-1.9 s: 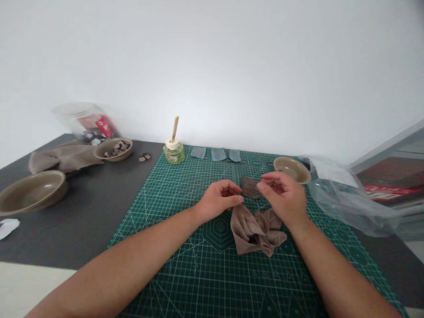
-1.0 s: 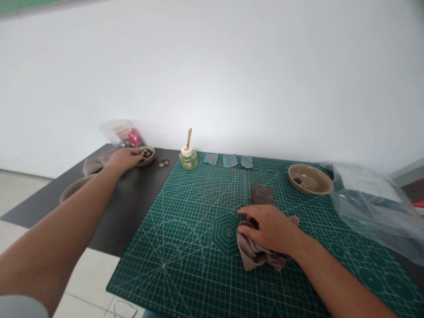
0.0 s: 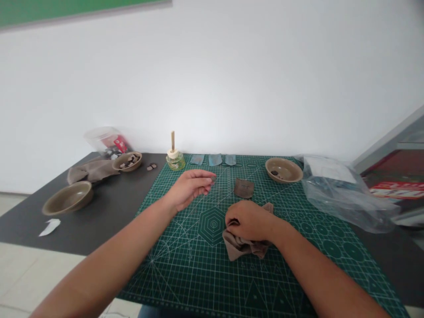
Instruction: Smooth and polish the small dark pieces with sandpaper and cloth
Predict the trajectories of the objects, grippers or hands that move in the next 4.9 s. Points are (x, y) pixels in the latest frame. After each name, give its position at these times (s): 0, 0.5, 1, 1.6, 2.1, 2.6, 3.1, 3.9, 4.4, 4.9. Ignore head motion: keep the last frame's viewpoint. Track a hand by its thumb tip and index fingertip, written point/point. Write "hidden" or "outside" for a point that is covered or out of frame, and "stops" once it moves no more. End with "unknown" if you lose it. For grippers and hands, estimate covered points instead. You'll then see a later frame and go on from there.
brown polishing cloth: (244, 246) (237, 217) stops
small dark piece: (213, 179) (229, 191) stops
left hand: (212, 181)/(214, 176) (228, 195)/(230, 189) (228, 197)/(230, 189) (227, 196)/(229, 189) (228, 198)/(230, 188) (232, 200)/(232, 189) (232, 196)/(235, 192) (229, 194)/(233, 189) stops
right hand: (229, 225)/(228, 228) (233, 193)/(233, 196) (234, 192)/(235, 191) (232, 193)/(233, 192) (231, 193)/(231, 192) (229, 195)/(231, 194) (232, 191)/(236, 194) stops

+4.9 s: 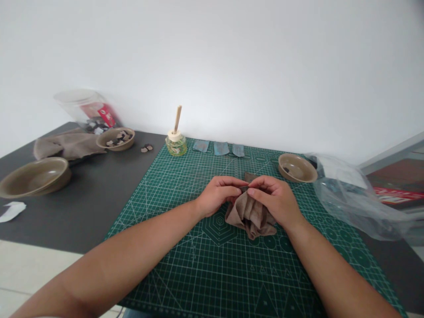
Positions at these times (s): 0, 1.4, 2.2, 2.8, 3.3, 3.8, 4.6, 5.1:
right hand: (248, 189)/(248, 190) (244, 194)/(247, 194) (246, 192)/(250, 196) (245, 191)/(245, 197) (244, 192)/(247, 199) (245, 195)/(245, 198) (248, 192)/(250, 193) (249, 191)/(252, 193)

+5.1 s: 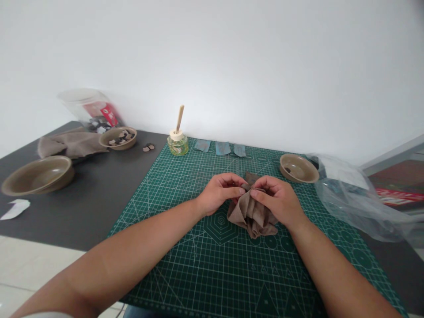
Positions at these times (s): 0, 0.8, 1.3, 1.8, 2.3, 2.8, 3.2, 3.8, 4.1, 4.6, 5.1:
brown polishing cloth: (252, 216) (252, 218) (252, 218) (251, 219) (251, 221) (251, 221) (252, 221) (252, 222) (250, 225) stops
left hand: (246, 193)/(245, 186) (249, 198)/(250, 195) (248, 198)/(249, 194) (250, 202)/(249, 203) (249, 205)/(248, 206) (251, 204)/(248, 201) (251, 204)/(247, 200) (249, 204)/(247, 198) (249, 211)/(246, 207) (246, 213)/(245, 210) (245, 214)/(245, 211)
right hand: (250, 191)/(253, 193) (245, 194)/(252, 197) (247, 196)/(254, 195) (243, 199)/(253, 197) (241, 202)/(251, 199) (243, 201)/(253, 197) (245, 200)/(256, 197) (248, 199)/(259, 196) (240, 205)/(250, 201) (239, 206)/(250, 203) (239, 207)/(252, 204)

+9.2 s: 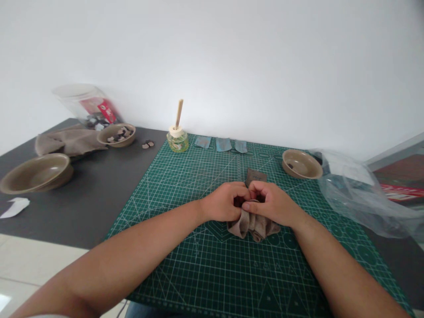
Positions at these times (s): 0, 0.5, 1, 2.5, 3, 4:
brown polishing cloth: (253, 224) (253, 225) (253, 225) (253, 221) (254, 220) (256, 215)
left hand: (244, 212)/(247, 210) (244, 212)/(247, 210) (245, 212)/(248, 210) (251, 206)/(247, 203) (251, 204)/(249, 199) (251, 199)/(252, 191)
right hand: (241, 206)/(254, 202) (241, 205)/(254, 202) (241, 205)/(255, 202) (243, 202)/(252, 197) (247, 199)/(253, 194) (255, 194)/(257, 197)

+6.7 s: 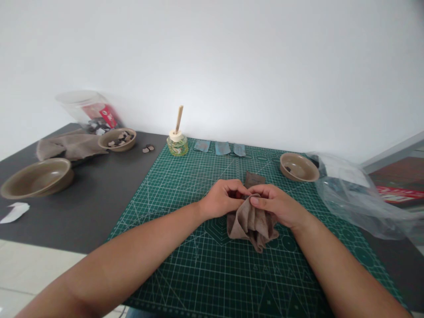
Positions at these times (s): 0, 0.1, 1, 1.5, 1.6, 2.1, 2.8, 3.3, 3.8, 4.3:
left hand: (253, 204)/(252, 201) (252, 204)/(252, 201) (252, 204)/(253, 200) (252, 205)/(252, 201) (251, 206)/(250, 204) (250, 207)/(249, 207) stops
right hand: (248, 200)/(246, 203) (247, 201)/(245, 203) (249, 202)/(243, 203) (247, 202)/(244, 204) (243, 205)/(243, 207) stops

